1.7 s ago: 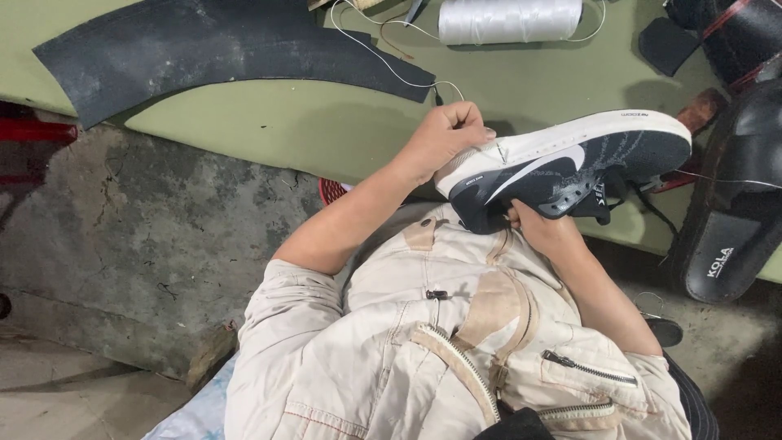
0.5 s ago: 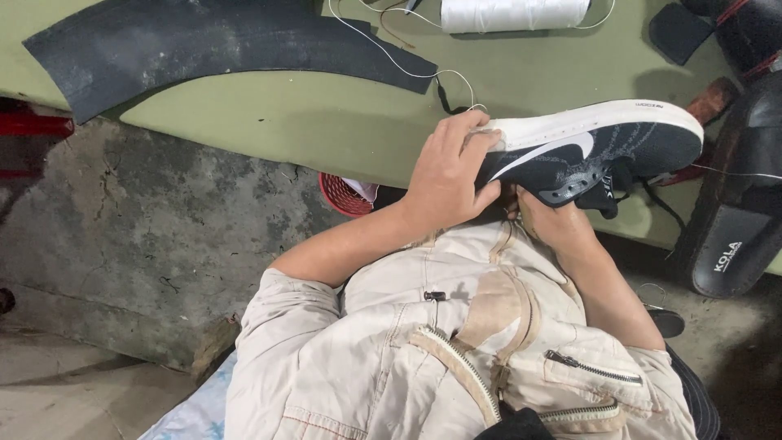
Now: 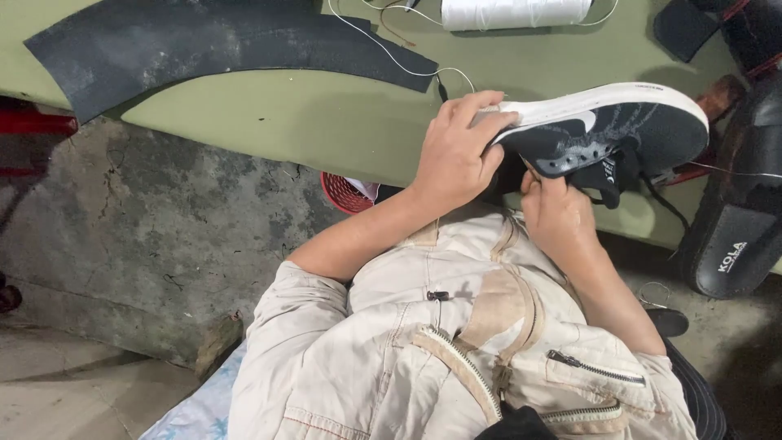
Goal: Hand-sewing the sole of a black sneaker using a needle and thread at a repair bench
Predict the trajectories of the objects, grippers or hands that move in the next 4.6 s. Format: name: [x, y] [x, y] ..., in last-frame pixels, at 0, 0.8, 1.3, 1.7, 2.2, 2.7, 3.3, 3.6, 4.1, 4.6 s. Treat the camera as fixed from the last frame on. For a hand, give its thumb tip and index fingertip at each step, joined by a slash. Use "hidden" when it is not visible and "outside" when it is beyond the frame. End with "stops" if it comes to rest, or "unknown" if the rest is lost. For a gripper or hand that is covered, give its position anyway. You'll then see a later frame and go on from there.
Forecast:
black sneaker with white sole: [586, 138] [575, 112] [573, 106] [572, 107] [570, 109] [571, 108] [566, 117] [571, 112] stops
wooden-handled sewing awl: [534, 175] [554, 122] [585, 121] [593, 121] [537, 116] [586, 134] [633, 149] [662, 159] stops
length of white thread: [462, 75] [431, 81] [508, 112] [510, 116] [512, 112] [517, 112] [570, 117] [516, 118] [512, 117] [483, 98]
left hand: [495, 144]/[515, 118] [491, 102]/[474, 105] [487, 98]/[480, 106] [489, 99]/[478, 107] [489, 100]/[481, 109] [488, 101]/[477, 110] [488, 104]/[485, 107] [490, 102]/[488, 104] [490, 101]/[497, 97] [489, 103]/[497, 94]
right hand: [527, 189]/[528, 177] [545, 128]/[534, 114] [553, 118]/[553, 124] [558, 124]/[557, 134] [562, 119]/[564, 135] [564, 116]/[556, 130] [645, 98]/[653, 120] [541, 126]/[543, 120] [519, 119]/[524, 123] [511, 121]/[514, 122]

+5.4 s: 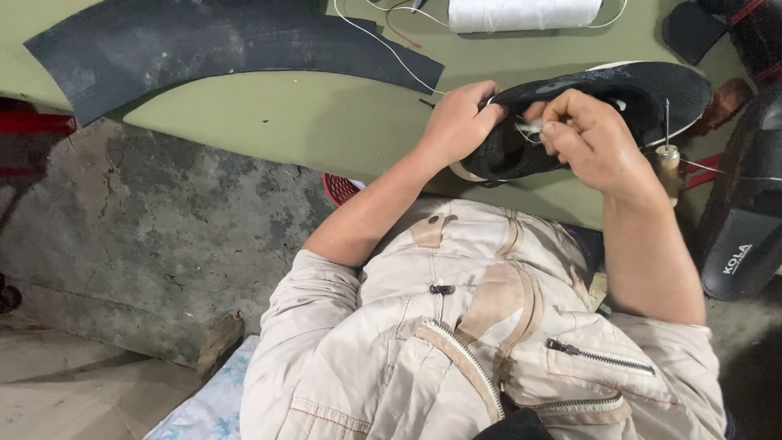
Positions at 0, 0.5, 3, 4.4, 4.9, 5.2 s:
length of white thread: [528, 134] [529, 133] [528, 122] [533, 118] [519, 158] [513, 154]
left hand: [499, 108]/[492, 116] [501, 105]/[494, 107] [388, 84]/[383, 90] [339, 98]/[331, 57] [495, 110]/[476, 109] [498, 95]/[472, 112]
right hand: [550, 122]/[549, 132] [550, 140]/[544, 147] [779, 218]/outside [595, 154]/[625, 138] [543, 201]/[531, 199] [529, 214]/[516, 214]

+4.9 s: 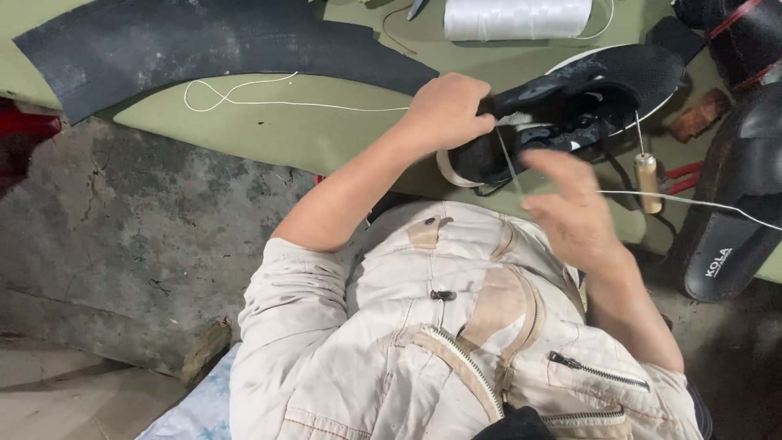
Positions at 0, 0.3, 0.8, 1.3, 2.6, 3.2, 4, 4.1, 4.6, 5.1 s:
black sneaker with white sole: [562, 112] [562, 112] [559, 115] [577, 115] [571, 149] [570, 142] [560, 145] [559, 144] [559, 123] [560, 131]
wooden-handled sewing awl: [646, 176] [646, 176] [646, 176] [646, 176] [646, 176] [633, 197] [654, 209] [672, 212] [584, 199] [490, 185]
length of white thread: [508, 161] [499, 158] [527, 159] [538, 153] [402, 94] [402, 93] [409, 98] [409, 98] [398, 92] [380, 91]
left hand: [485, 116]/[466, 114] [488, 101]/[463, 117] [465, 106]/[471, 118] [512, 102]/[494, 114] [496, 173]/[483, 130] [484, 156]/[480, 125] [489, 191]/[457, 134] [484, 184]/[452, 130] [467, 173]/[452, 119] [457, 111]/[463, 89]
right hand: [532, 203]/[520, 201] [519, 215]/[505, 216] [567, 186]/[545, 197] [548, 171]/[559, 164] [532, 195]/[531, 209] [627, 207]/[625, 220] [652, 208]/[665, 192] [666, 212]/[684, 193] [551, 241]/[540, 205] [506, 189]/[500, 180]

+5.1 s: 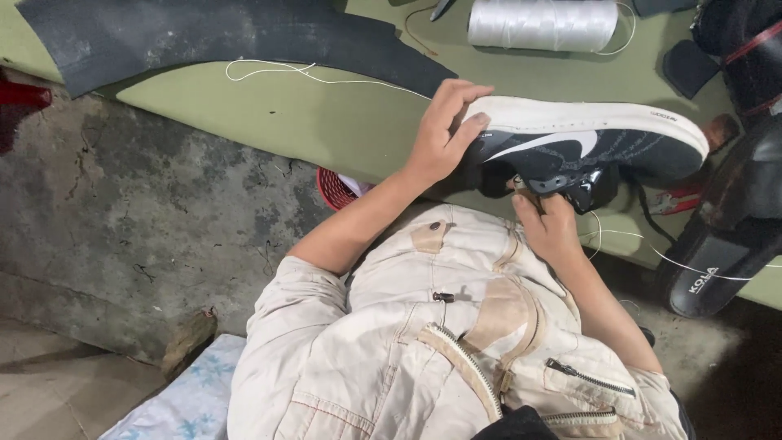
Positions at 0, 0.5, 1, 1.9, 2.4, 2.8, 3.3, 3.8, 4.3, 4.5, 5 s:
black sneaker with white sole: [579, 143] [576, 143] [582, 133] [583, 132] [582, 131] [583, 130] [585, 125] [586, 135] [582, 136] [580, 134] [586, 145]
wooden-handled sewing awl: [523, 192] [519, 186] [534, 185] [526, 193] [525, 194] [533, 193] [539, 188] [525, 194] [522, 196] stops
left hand: [482, 116]/[490, 93] [484, 105]/[488, 106] [492, 108]/[490, 96] [493, 122]/[488, 108] [491, 123]/[497, 113] [485, 122]/[493, 113] [484, 117]/[491, 109] [486, 125]/[493, 116] [484, 128]/[491, 117] [484, 128]/[492, 117] [491, 134]/[496, 123]
right hand: [519, 197]/[512, 188] [520, 199]/[511, 198] [532, 200]/[528, 182] [523, 203]/[522, 181] [522, 205]/[520, 182] [531, 206]/[524, 183] [526, 199]/[525, 177] [521, 205]/[523, 186] [520, 207]/[523, 187] stops

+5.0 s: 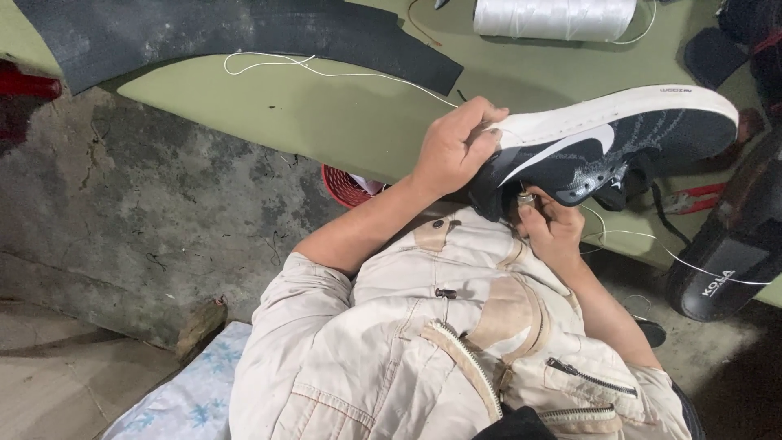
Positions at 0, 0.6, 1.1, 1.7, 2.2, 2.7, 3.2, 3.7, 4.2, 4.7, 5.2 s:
black sneaker with white sole: [599, 144] [602, 129] [595, 128] [593, 118] [594, 121] [600, 115] [596, 116] [589, 79] [585, 81] [569, 72] [562, 102]
wooden-handled sewing awl: [525, 203] [521, 199] [526, 200] [532, 200] [535, 202] [543, 222] [540, 212] [533, 165] [528, 164] [540, 127] [532, 134]
left hand: [497, 131]/[504, 119] [491, 132]/[497, 123] [491, 143]/[492, 127] [500, 156]/[497, 109] [512, 177]/[511, 110] [514, 173]/[510, 111] [502, 169]/[495, 121] [480, 144]/[484, 87] [464, 122]/[476, 85] [432, 99]/[442, 98] [444, 113]/[446, 109]
right hand: [524, 208]/[529, 190] [522, 203]/[520, 184] [521, 207]/[522, 189] [533, 207]/[539, 198] [547, 199]/[527, 198] [548, 204]/[528, 192] [540, 218]/[545, 200] [521, 181]/[534, 162] [515, 183]/[537, 160] [527, 138]/[546, 113] [522, 137]/[536, 118]

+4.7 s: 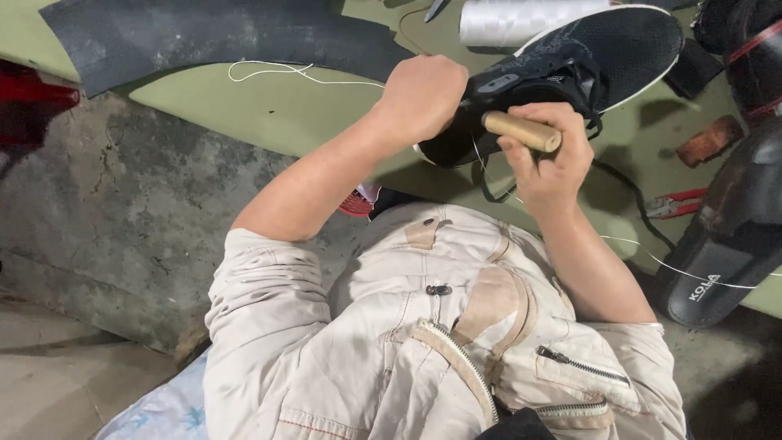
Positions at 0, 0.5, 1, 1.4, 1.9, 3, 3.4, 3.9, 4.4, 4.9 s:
black sneaker with white sole: [552, 83] [546, 110] [532, 111] [531, 109] [532, 108] [573, 146] [568, 134] [563, 102] [536, 151] [551, 143]
wooden-handled sewing awl: [518, 130] [512, 137] [532, 161] [511, 152] [499, 161] [531, 226] [525, 214] [517, 191] [533, 220] hidden
length of white thread: [373, 83] [373, 83] [373, 83] [373, 83] [401, 92] [401, 104] stops
left hand: [425, 107]/[434, 106] [436, 120]/[438, 117] [432, 113]/[432, 114] [441, 109]/[424, 110] [437, 103]/[415, 129] [513, 214]/[501, 130] [505, 193]/[489, 121] [488, 169]/[476, 110] [466, 170]/[514, 131] [473, 191]/[516, 134]
right hand: [506, 139]/[524, 117] [503, 140]/[516, 122] [524, 162]/[549, 148] [503, 155]/[524, 145] [492, 170]/[500, 148] [524, 229]/[532, 211] [515, 215]/[525, 196] [514, 195]/[516, 176] [530, 220]/[538, 194] [531, 226]/[523, 218]

